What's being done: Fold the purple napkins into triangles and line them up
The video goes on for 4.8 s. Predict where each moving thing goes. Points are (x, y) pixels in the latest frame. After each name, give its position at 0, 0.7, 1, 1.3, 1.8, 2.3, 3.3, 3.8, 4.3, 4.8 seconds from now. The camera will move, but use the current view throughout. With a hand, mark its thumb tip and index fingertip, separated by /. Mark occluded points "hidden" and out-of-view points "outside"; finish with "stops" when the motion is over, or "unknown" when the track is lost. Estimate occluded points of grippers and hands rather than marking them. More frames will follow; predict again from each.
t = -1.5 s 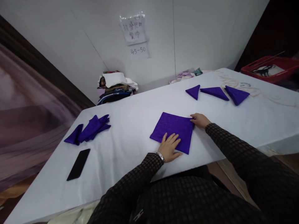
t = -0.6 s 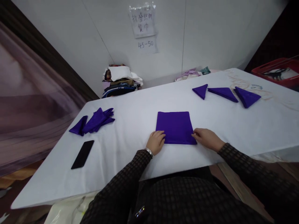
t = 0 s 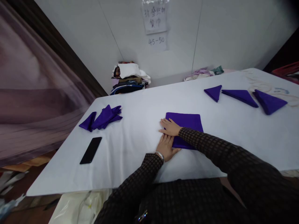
left hand: (180, 149)/(174, 135) (183, 153)/(175, 136) (182, 152)/(175, 136) (182, 151)/(174, 136) (182, 153)/(175, 136) (182, 152)/(175, 136) (162, 136)/(163, 129) (168, 149)/(168, 139) (173, 150)/(172, 139) unknown
right hand: (159, 131)/(160, 122) (159, 117)/(160, 111) (159, 111)/(162, 106) (156, 126)/(155, 119) (156, 116)/(157, 109) (163, 101)/(163, 98) (178, 152)/(175, 139) (168, 158)/(166, 142) (171, 160)/(171, 142) (190, 158)/(188, 142)

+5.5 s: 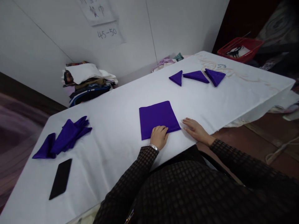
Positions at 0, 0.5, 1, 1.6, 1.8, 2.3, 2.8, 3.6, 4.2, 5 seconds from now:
left hand: (167, 133)/(169, 129) (172, 129)/(172, 129) (174, 130)/(174, 130) (151, 136)/(154, 132) (144, 139)/(145, 135) (145, 140)/(147, 138) (156, 135)/(154, 128) (165, 140)/(159, 128) stops
right hand: (185, 128)/(181, 122) (183, 130)/(180, 126) (181, 133)/(177, 125) (176, 140)/(172, 131) (176, 140)/(172, 132) (176, 140)/(171, 132) (177, 140)/(172, 132) (177, 140)/(172, 131) (132, 133)/(130, 124) (130, 110)/(131, 103)

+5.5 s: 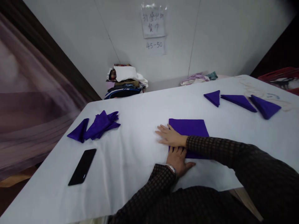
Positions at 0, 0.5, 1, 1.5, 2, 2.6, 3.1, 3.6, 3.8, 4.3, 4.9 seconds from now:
left hand: (195, 163)/(187, 146) (194, 162)/(186, 145) (193, 162)/(185, 145) (188, 161)/(183, 145) (186, 159)/(183, 144) (191, 162)/(185, 145) (194, 163)/(186, 145) (195, 163)/(187, 145) (193, 163)/(187, 146) (194, 163)/(187, 145) (182, 145)/(179, 136)
right hand: (159, 137)/(156, 128) (157, 128)/(155, 119) (158, 119)/(158, 111) (157, 126)/(156, 117) (159, 120)/(159, 112) (159, 124)/(158, 116) (162, 124)/(162, 116) (159, 126)/(158, 118) (159, 120)/(159, 113) (171, 104)/(171, 101) (216, 155)/(212, 146)

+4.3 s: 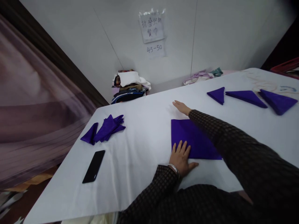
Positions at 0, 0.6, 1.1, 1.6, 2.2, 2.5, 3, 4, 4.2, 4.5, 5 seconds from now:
purple square-folded napkin: (193, 138) (193, 138) (192, 137) (182, 136) (181, 139) (181, 139) (180, 138) stops
left hand: (198, 164)/(191, 146) (185, 146)/(182, 137) (174, 122)/(169, 119) (162, 128)/(157, 124) (165, 140)/(163, 133) (196, 160)/(191, 154) (194, 160)/(191, 158) (203, 138)/(199, 133) (201, 136)/(199, 134) (200, 136)/(199, 136) (204, 137)/(202, 129)
right hand: (173, 105)/(173, 102) (221, 156)/(218, 146) (215, 154)/(214, 144) (211, 139)/(205, 129) (210, 128)/(207, 121) (209, 132)/(207, 131) (206, 132)/(206, 135) (206, 131)/(206, 133) stops

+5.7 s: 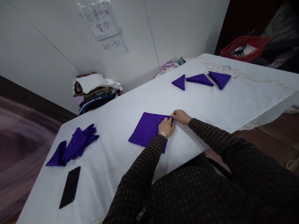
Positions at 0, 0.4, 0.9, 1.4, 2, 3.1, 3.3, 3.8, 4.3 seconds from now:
left hand: (174, 124)/(172, 118) (170, 138)/(169, 132) (166, 147)/(167, 144) (165, 149)/(168, 145) (166, 150)/(167, 145) (172, 145)/(161, 134) (171, 150)/(161, 137) (146, 138)/(138, 134) (150, 135)/(142, 129)
right hand: (172, 116)/(173, 118) (172, 117)/(173, 117) (167, 117)/(166, 116) (150, 138)/(147, 128) (158, 123)/(158, 113) stops

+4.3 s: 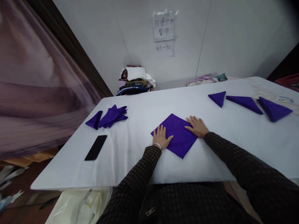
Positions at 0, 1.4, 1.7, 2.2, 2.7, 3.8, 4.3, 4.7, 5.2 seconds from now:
left hand: (173, 135)/(165, 127) (174, 137)/(169, 127) (191, 160)/(187, 142) (189, 160)/(187, 146) (190, 161)/(190, 148) (190, 159)/(189, 147) (191, 164)/(189, 148) (191, 171)/(188, 151) (186, 171)/(182, 157)
right hand: (185, 127)/(186, 119) (176, 141)/(177, 129) (179, 139)/(177, 129) unknown

